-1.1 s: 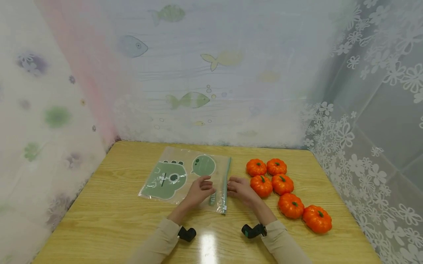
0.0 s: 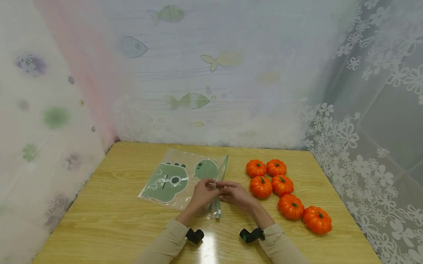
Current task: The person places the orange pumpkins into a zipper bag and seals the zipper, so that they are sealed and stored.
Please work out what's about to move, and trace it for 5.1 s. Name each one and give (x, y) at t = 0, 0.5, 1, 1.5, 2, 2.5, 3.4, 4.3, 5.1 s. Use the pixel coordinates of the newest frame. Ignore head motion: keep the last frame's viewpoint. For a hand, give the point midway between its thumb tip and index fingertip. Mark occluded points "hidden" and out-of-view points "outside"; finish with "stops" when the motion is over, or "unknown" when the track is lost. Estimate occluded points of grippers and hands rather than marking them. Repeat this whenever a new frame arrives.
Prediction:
clear zipper bag with green dinosaur print: (187, 181) (190, 184) (190, 183) (190, 183) (190, 182) (198, 176) (192, 170) (194, 179) (192, 180)
left hand: (216, 186) (215, 185) (214, 181) (211, 168) (208, 163) (195, 156) (170, 154) (188, 157) (181, 156)
right hand: (218, 186) (221, 183) (219, 178) (218, 168) (214, 165) (219, 161) (229, 160) (216, 164) (223, 159)

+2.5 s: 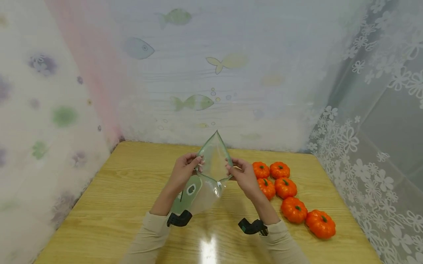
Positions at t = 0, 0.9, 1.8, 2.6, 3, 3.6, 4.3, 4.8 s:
clear zipper bag with green dinosaur print: (203, 178) (197, 172) (198, 181) (197, 183) (198, 182) (194, 182) (197, 189) (201, 199)
left hand: (200, 158) (175, 156) (194, 159) (186, 159) (181, 160) (184, 161) (188, 169) (189, 178)
right hand: (224, 163) (234, 163) (221, 167) (228, 162) (230, 162) (221, 166) (241, 177) (271, 190)

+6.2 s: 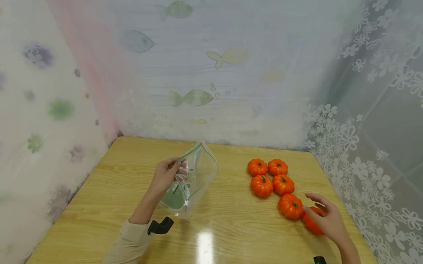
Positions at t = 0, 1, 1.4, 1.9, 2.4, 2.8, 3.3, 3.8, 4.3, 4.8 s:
small orange pumpkin: (315, 219) (316, 219) (315, 218) (314, 216) (313, 206) (307, 201) (296, 198) (283, 195) (273, 191) (256, 186)
right hand: (302, 200) (310, 216) (310, 215) (310, 212) (311, 201) (306, 197) (293, 194) (282, 191) (273, 188) (255, 182)

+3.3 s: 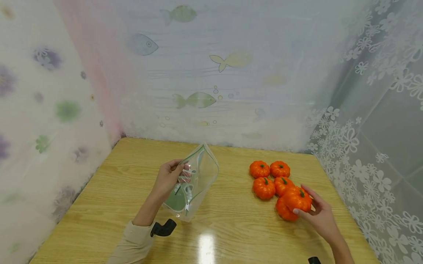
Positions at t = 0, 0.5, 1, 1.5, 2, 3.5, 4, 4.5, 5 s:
clear zipper bag with green dinosaur print: (190, 183) (191, 183) (190, 183) (189, 179) (189, 176) (180, 179) (180, 178) (180, 178) (179, 175)
small orange pumpkin: (297, 200) (285, 197) (275, 193) (256, 187) (243, 185) (202, 173) (205, 175) stops
right hand: (295, 196) (284, 193) (274, 190) (257, 184) (242, 183) (201, 171) (202, 174) stops

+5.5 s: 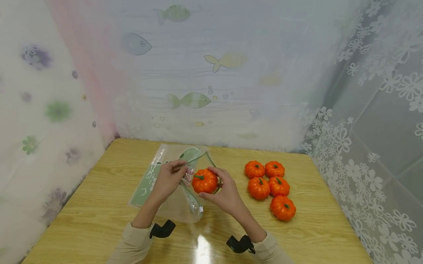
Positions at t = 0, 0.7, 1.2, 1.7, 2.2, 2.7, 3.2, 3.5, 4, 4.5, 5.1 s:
clear zipper bag with green dinosaur print: (176, 184) (176, 185) (187, 186) (186, 177) (188, 177) (188, 171) (188, 172) (187, 173) (186, 177) (184, 173) (191, 169)
small orange pumpkin: (205, 182) (196, 182) (187, 192) (186, 183) (188, 184) (187, 178) (187, 180) (186, 182) (185, 185) (184, 182) (190, 179)
small orange pumpkin: (283, 208) (283, 208) (283, 208) (283, 208) (283, 208) (283, 208) (290, 212) (290, 212) (291, 209) (281, 207) (262, 211)
left hand: (186, 165) (186, 163) (186, 162) (180, 154) (179, 152) (177, 145) (176, 145) (176, 147) (177, 151) (176, 147) (180, 143)
right hand: (201, 180) (200, 178) (208, 174) (228, 175) (266, 188) (283, 204) (285, 209) (287, 207) (287, 204) (279, 203) (261, 208)

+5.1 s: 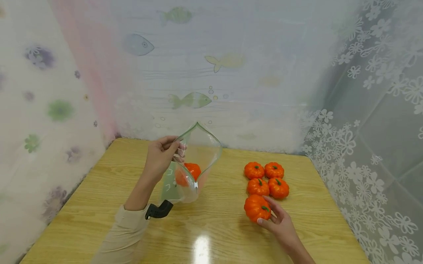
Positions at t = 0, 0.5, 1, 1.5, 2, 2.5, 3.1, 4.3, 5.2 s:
clear zipper bag with green dinosaur print: (190, 166) (190, 165) (189, 167) (190, 168) (189, 170) (188, 175) (187, 179) stops
small orange pumpkin: (188, 175) (188, 174) (186, 177) (186, 178) (187, 180) (186, 184) (185, 188) (182, 190) (181, 188)
small orange pumpkin: (257, 208) (246, 196) (241, 183) (235, 178) (224, 170) (216, 170) (207, 167) stops
left hand: (180, 140) (180, 140) (178, 142) (180, 144) (181, 145) (183, 149) (186, 153) stops
right hand: (258, 206) (248, 193) (243, 183) (237, 179) (227, 171) (217, 171) (208, 167) (205, 166) (204, 165)

